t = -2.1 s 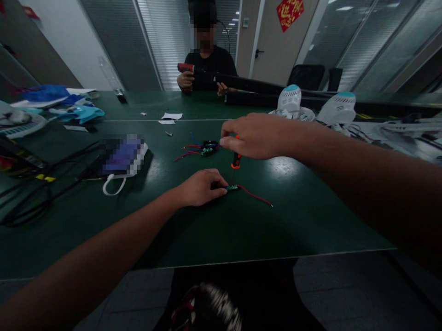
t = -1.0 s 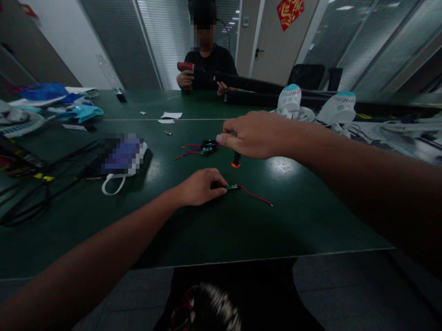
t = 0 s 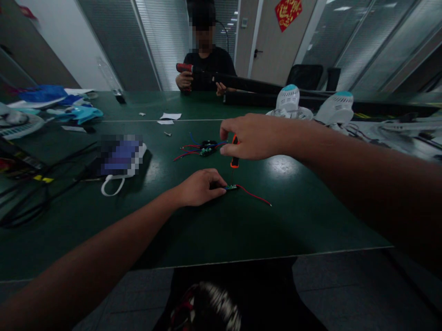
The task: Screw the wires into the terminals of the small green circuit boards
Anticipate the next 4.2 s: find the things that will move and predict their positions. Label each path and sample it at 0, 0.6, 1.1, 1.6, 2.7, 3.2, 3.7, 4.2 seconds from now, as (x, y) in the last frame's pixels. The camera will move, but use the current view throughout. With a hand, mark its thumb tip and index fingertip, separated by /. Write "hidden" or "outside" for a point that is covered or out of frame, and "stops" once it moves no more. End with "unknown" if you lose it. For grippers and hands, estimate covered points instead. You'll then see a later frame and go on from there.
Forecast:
right hand: (222, 149)/(223, 141) (227, 148)/(221, 141) (228, 150)/(220, 140) (222, 148)/(222, 142) (225, 143)/(223, 142) (223, 150)/(220, 137) (214, 139)/(224, 141) (227, 147)/(223, 141)

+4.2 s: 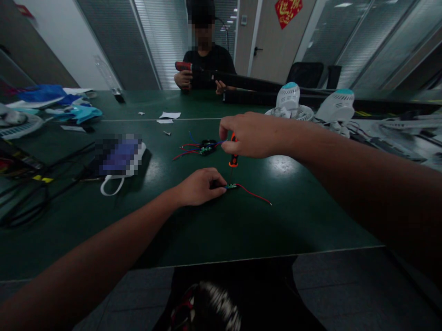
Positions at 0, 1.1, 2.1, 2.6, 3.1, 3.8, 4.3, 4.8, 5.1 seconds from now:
right hand: (226, 146)/(222, 140) (223, 146)/(223, 137) (224, 149)/(220, 138) (217, 141)/(224, 138) (224, 148)/(220, 137) (222, 144)/(221, 141) (224, 150)/(218, 141) (220, 145)/(219, 143) (224, 149)/(216, 141)

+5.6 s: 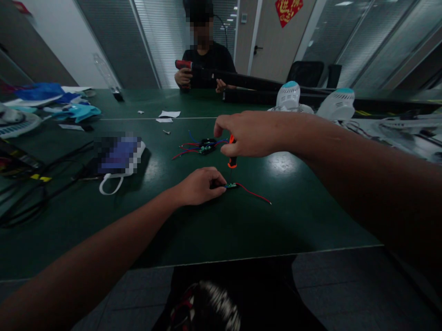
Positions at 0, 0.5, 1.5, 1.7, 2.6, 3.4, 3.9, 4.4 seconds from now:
right hand: (224, 152)/(217, 136) (214, 141)/(222, 143) (225, 152)/(217, 140) (224, 151)/(219, 143) (226, 149)/(220, 135) (229, 144)/(224, 142) (229, 149)/(222, 138) (224, 147)/(226, 140)

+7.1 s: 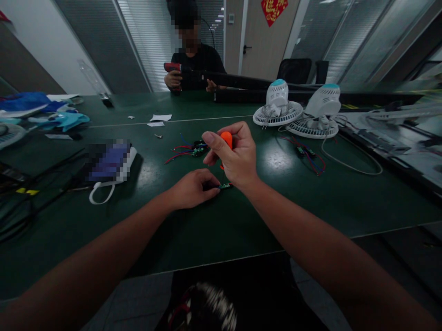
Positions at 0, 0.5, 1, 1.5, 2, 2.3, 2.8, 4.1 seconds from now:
orange and black screwdriver: (224, 156) (220, 156) (220, 157) (220, 157) (222, 154) (219, 155) (214, 155) (215, 154)
right hand: (206, 132)/(222, 135) (205, 137)/(206, 135) (207, 135)/(223, 135) (219, 129)/(216, 132) (210, 133)/(219, 128) (206, 137)/(218, 136) (214, 132)/(204, 139) (210, 141)/(208, 139)

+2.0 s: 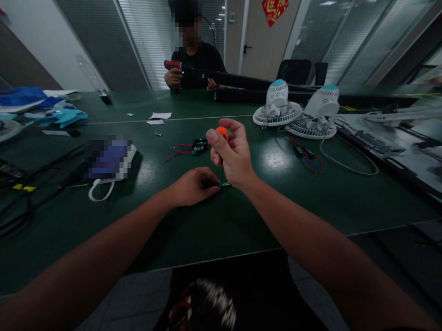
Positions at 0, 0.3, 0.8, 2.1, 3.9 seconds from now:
right hand: (213, 130)/(221, 126) (208, 134)/(220, 134) (216, 130)/(206, 137) (212, 138)/(210, 137) unknown

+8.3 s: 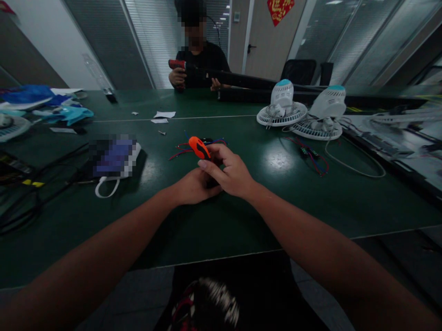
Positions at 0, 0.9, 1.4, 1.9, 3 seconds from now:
orange and black screwdriver: (205, 155) (247, 132) (216, 170) (214, 169) (218, 165)
left hand: (220, 189)/(226, 183) (217, 184)/(219, 182) (211, 180)/(210, 179) (211, 177)/(211, 176) (213, 173)/(215, 174)
right hand: (199, 164)/(199, 152) (240, 136)/(243, 133) (219, 182)/(221, 178) (221, 179)/(220, 176) (224, 178)/(221, 173)

